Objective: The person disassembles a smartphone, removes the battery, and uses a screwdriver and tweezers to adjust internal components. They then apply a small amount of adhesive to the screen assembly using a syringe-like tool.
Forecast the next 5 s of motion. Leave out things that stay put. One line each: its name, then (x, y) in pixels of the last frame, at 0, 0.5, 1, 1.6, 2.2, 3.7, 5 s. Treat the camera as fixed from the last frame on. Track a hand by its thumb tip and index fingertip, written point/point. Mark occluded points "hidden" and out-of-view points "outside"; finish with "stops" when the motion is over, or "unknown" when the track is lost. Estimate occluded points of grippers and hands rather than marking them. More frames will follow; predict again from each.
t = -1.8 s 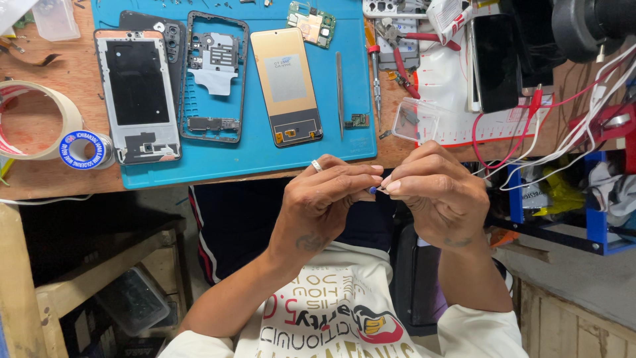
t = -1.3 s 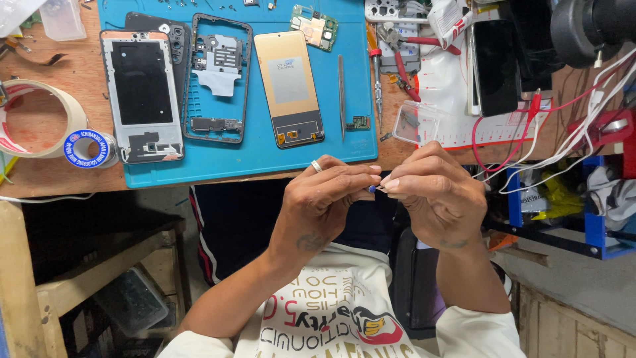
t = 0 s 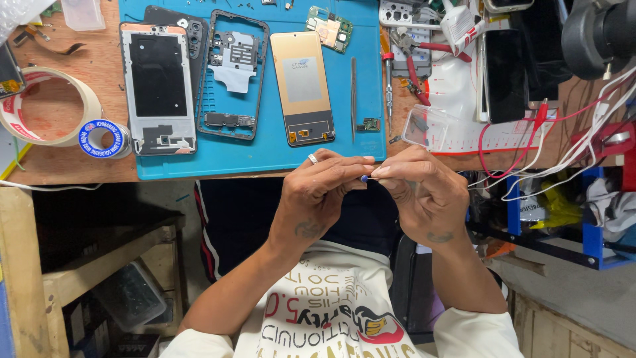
silver craft knife: (365, 178) (366, 178) (366, 178) (368, 177) (370, 175) (363, 169) (335, 159)
left hand: (357, 182)/(372, 168) (360, 181)/(373, 167) (357, 179)/(373, 166) (357, 179)/(373, 166) (353, 179)/(375, 165) (356, 173)/(366, 160) (324, 140)/(335, 134)
right hand: (379, 181)/(384, 171) (380, 178)/(385, 170) (378, 179)/(384, 169) (377, 180)/(384, 173) (377, 179)/(380, 173) (372, 166)/(380, 165) (345, 179)/(345, 167)

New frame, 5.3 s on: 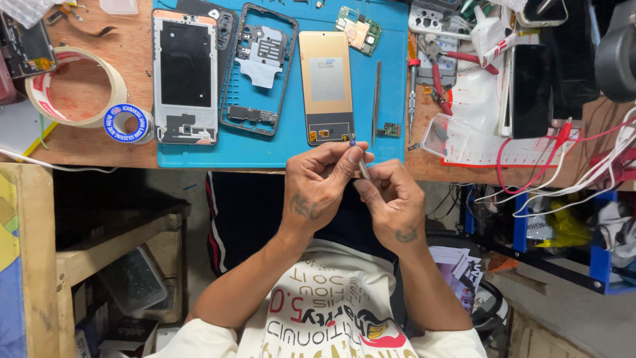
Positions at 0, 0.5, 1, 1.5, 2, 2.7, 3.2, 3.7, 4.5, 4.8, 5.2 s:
silver craft knife: (363, 169) (361, 180) (360, 177) (361, 177) (358, 176) (361, 181) (362, 183) (360, 193) (358, 203) (357, 198) (447, 181)
left hand: (359, 152)/(366, 146) (356, 159)/(364, 155) (356, 163)/(362, 158) (354, 165)/(358, 148) (350, 159)/(355, 159) (351, 163)/(357, 161) (360, 172)/(361, 164) (362, 184)/(363, 180) (357, 191)/(359, 190) (359, 197)/(362, 179) (324, 159)/(324, 147)
right hand: (359, 182)/(365, 177) (367, 184)/(359, 186) (360, 191)/(357, 180) (368, 186)/(354, 186) (361, 191)/(359, 188) (365, 187)/(360, 184) (360, 190)/(367, 185) (375, 193)/(356, 201) (376, 202)/(359, 221) (369, 205)/(354, 206) (430, 183)/(414, 159)

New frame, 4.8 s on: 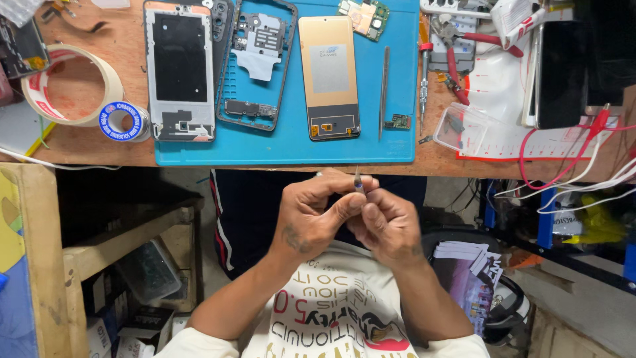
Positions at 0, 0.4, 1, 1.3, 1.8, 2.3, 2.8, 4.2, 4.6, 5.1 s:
silver craft knife: (361, 199) (459, 183) (406, 130) (407, 138) (415, 128) (412, 119) (410, 116) (409, 117) (399, 154) (397, 152)
metal tweezers: (384, 92) (384, 92) (384, 92) (384, 92) (384, 92) (384, 92) (384, 92) (384, 92) (384, 92) (379, 75)
left hand: (362, 200)/(366, 180) (327, 157)/(326, 144) (330, 161)/(333, 136) (329, 159)/(332, 134) (330, 160)/(333, 140) (334, 159)/(335, 139) stops
right hand: (373, 206)/(357, 207) (440, 184)/(423, 158) (375, 129)/(380, 116) (358, 131)/(375, 123) (356, 126)/(371, 120) (352, 123)/(364, 121) (351, 122)/(363, 119) (350, 122)/(362, 118) (352, 134)/(369, 130) (350, 131)/(364, 131)

